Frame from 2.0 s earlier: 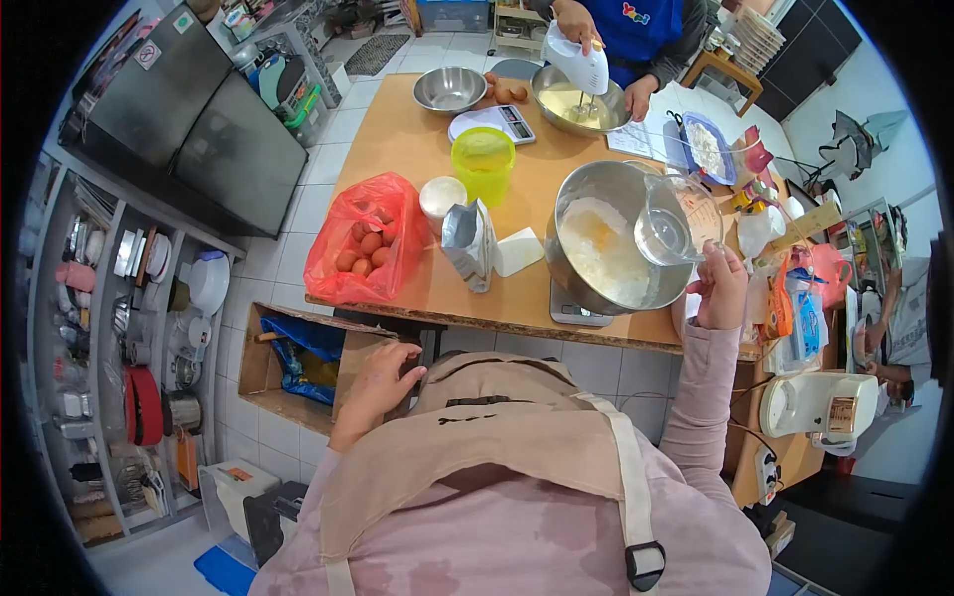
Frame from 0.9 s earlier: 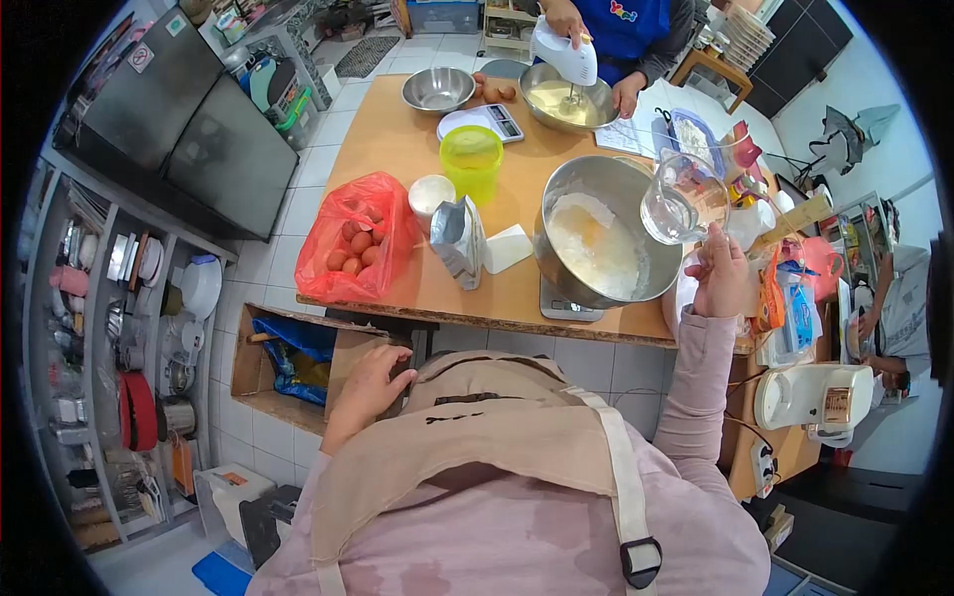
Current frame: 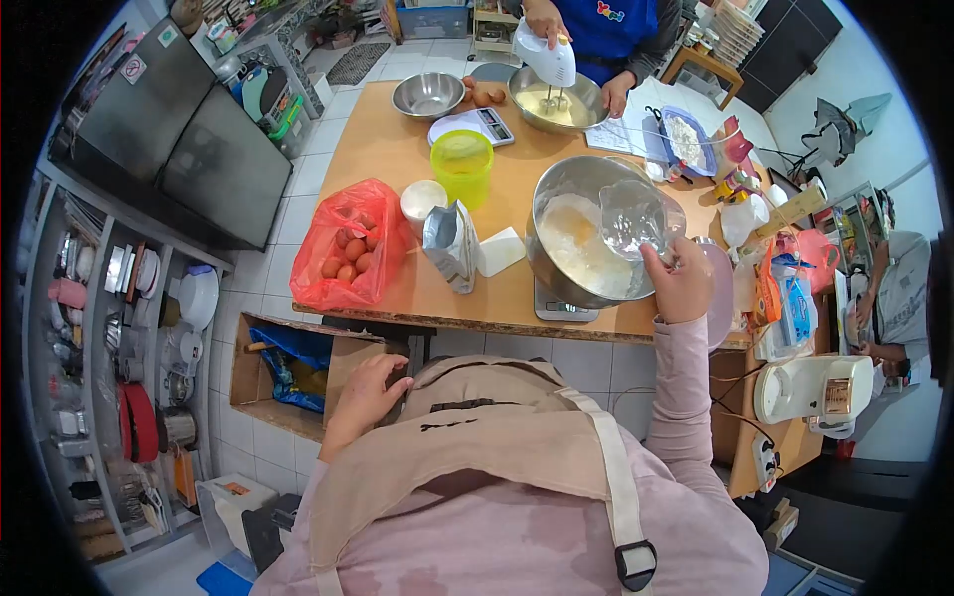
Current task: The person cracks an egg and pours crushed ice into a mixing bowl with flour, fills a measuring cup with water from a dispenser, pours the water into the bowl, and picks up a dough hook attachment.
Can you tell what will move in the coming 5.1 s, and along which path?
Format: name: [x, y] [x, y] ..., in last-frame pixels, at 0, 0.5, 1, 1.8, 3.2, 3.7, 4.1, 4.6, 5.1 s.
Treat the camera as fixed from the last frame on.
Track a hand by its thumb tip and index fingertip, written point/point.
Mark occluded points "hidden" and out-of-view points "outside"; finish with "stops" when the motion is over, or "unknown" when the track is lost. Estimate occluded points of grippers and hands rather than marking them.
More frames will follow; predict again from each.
clear plastic measuring cup: [639, 222] [660, 208] [636, 217] [662, 209] [635, 222] [653, 196] [642, 203] [628, 221] [643, 210]
left hand: [409, 383]/[402, 362] [410, 381]/[403, 362] [409, 381]/[403, 362] [410, 383]/[405, 362] [414, 384]/[407, 365] [414, 383]/[407, 364] [436, 369]/[432, 345] [432, 369]/[429, 347] [433, 362]/[431, 339]
right hand: [645, 249]/[671, 261] [695, 231]/[688, 236] [650, 246]/[673, 263] [696, 230]/[689, 232] [639, 250]/[669, 266] [666, 224]/[678, 240] [666, 216]/[664, 223] [631, 247]/[659, 262] [663, 221]/[665, 226]

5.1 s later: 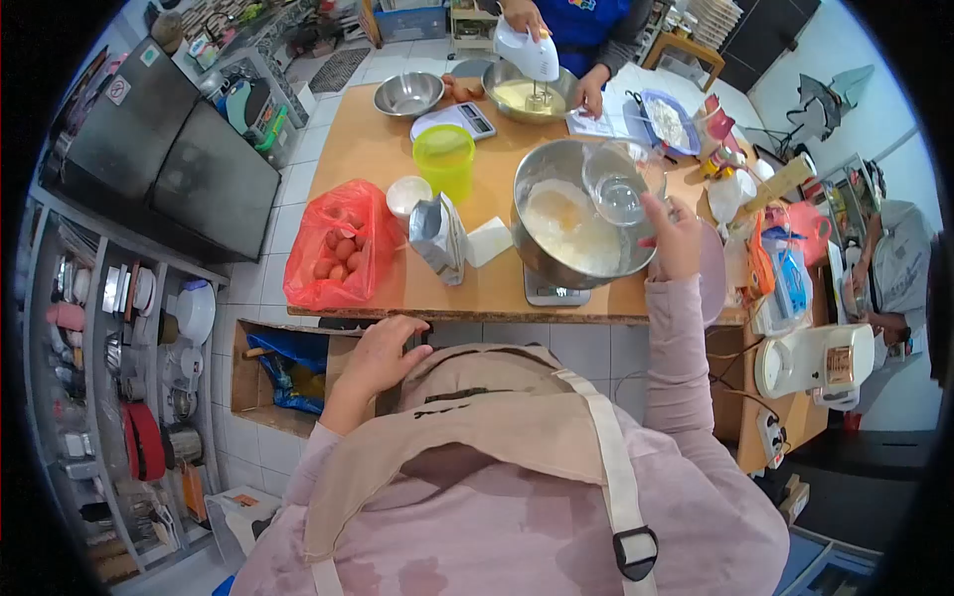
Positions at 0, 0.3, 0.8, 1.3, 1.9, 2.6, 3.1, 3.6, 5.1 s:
clear plastic measuring cup: [622, 185] [617, 180] [609, 188] [601, 198] [640, 176] [730, 168] [684, 206] [705, 199] [723, 201]
left hand: [426, 351]/[422, 328] [438, 353]/[435, 330] [432, 353]/[431, 329] [425, 360]/[420, 338] [463, 355]/[459, 331] [539, 320]/[525, 296] [531, 360]/[509, 340] [532, 324]/[511, 306] [501, 210]/[499, 216]
right hand: [643, 194]/[645, 200] [644, 189]/[644, 195] [625, 202]/[645, 231] [612, 219]/[638, 234] [687, 183]/[691, 217] [742, 176]/[736, 183] [711, 194]/[701, 205] [715, 201]/[717, 212] [691, 300]/[682, 307]

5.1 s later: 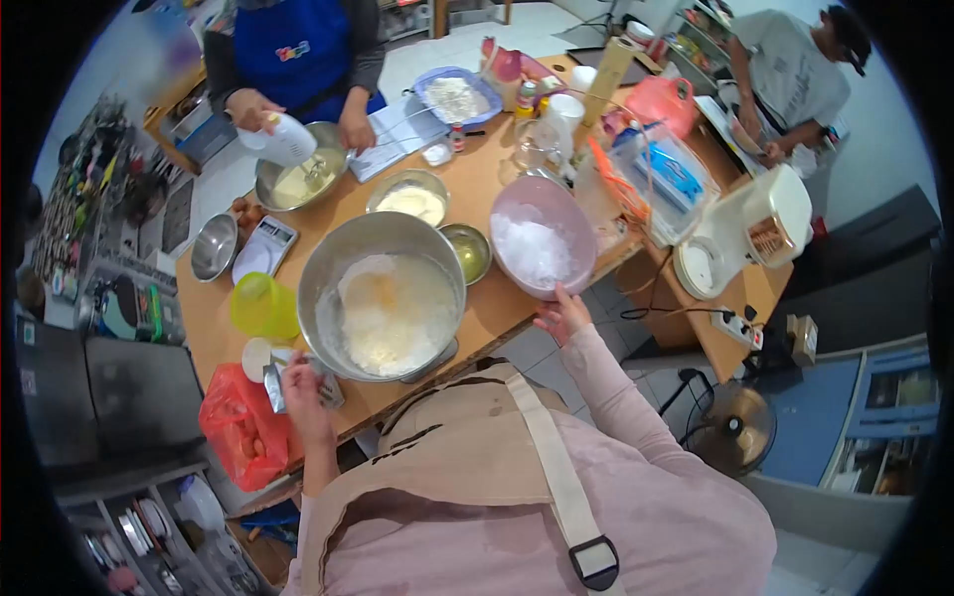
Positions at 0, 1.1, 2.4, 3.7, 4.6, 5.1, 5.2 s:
left hand: [303, 366]/[308, 367] [465, 364]/[436, 328] [357, 556]/[376, 565] outside outside [145, 527]/[144, 519] [129, 506]/[128, 499]
right hand: [557, 284]/[555, 291] [685, 338]/[678, 336] [342, 464]/[361, 459] outside [228, 582]/[230, 573] [152, 499]/[155, 491] [123, 475]/[126, 467]

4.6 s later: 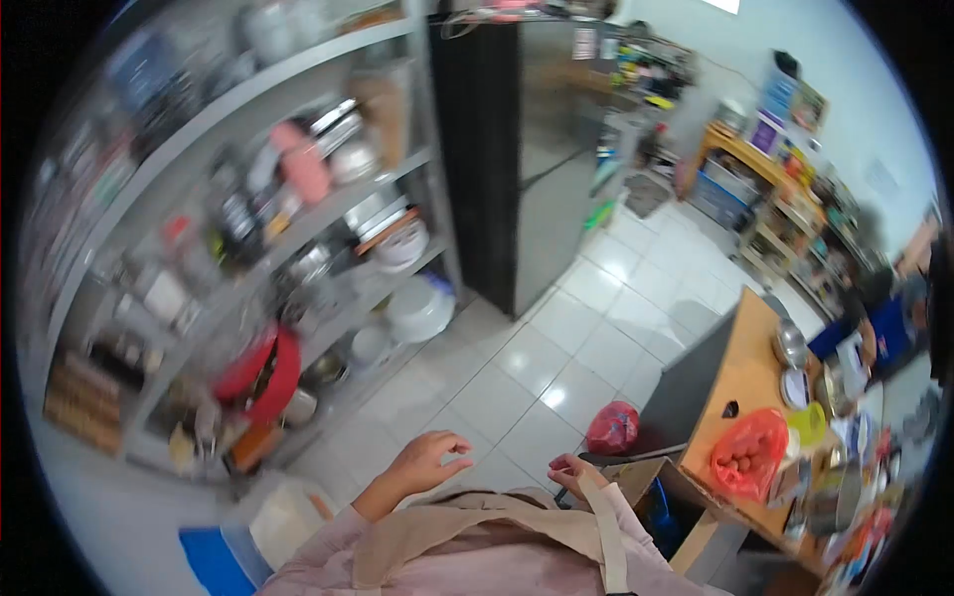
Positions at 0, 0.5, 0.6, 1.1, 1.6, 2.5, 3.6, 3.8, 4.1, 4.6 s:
metal dough hook with black disc: hidden hidden hidden hidden [642, 118] [614, 166] [681, 152] [682, 178] [668, 219] [630, 343]
left hand: [470, 464]/[466, 451] [580, 312]/[579, 306] [589, 275]/[589, 271] [642, 178]/[637, 178] [676, 157]/[674, 157] [610, 165]/[605, 166] [676, 143]/[669, 145] [696, 168]/[680, 184] [674, 203]/[667, 225] [641, 345]/[644, 371]
right hand: [549, 474]/[552, 467] [614, 326]/[615, 326] [630, 272]/[630, 273] [650, 187]/[649, 189] [691, 169]/[690, 170] [686, 135]/[684, 136] [677, 146]/[672, 143] [682, 170]/[674, 162] [665, 206]/[651, 208] [632, 333]/[625, 352]

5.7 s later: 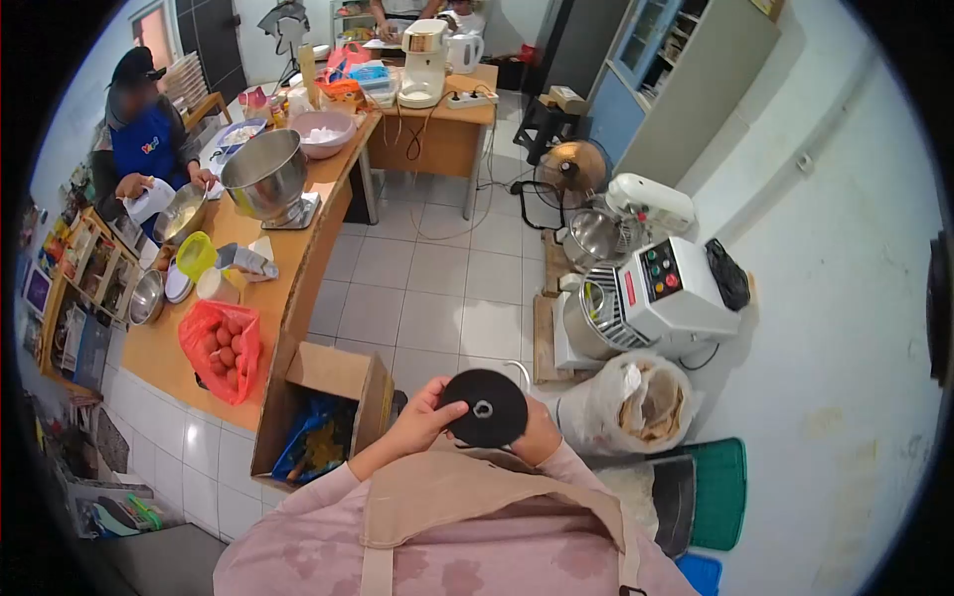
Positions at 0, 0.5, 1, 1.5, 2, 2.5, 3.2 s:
metal dough hook with black disc: [486, 405] [449, 226] [397, 151] [338, 116] [330, 97] [347, 152] [317, 161]
left hand: [465, 402]/[463, 391] [450, 239]/[438, 224] [392, 158]/[383, 154] [338, 127]/[335, 123] [328, 102]/[329, 96] [322, 143]/[314, 138] [317, 156]/[307, 153]
right hand: [497, 421]/[494, 395] [471, 231]/[461, 225] [413, 143]/[400, 142] [354, 105]/[344, 104] [356, 100]/[346, 97] [354, 149]/[352, 148] [324, 159]/[325, 155]

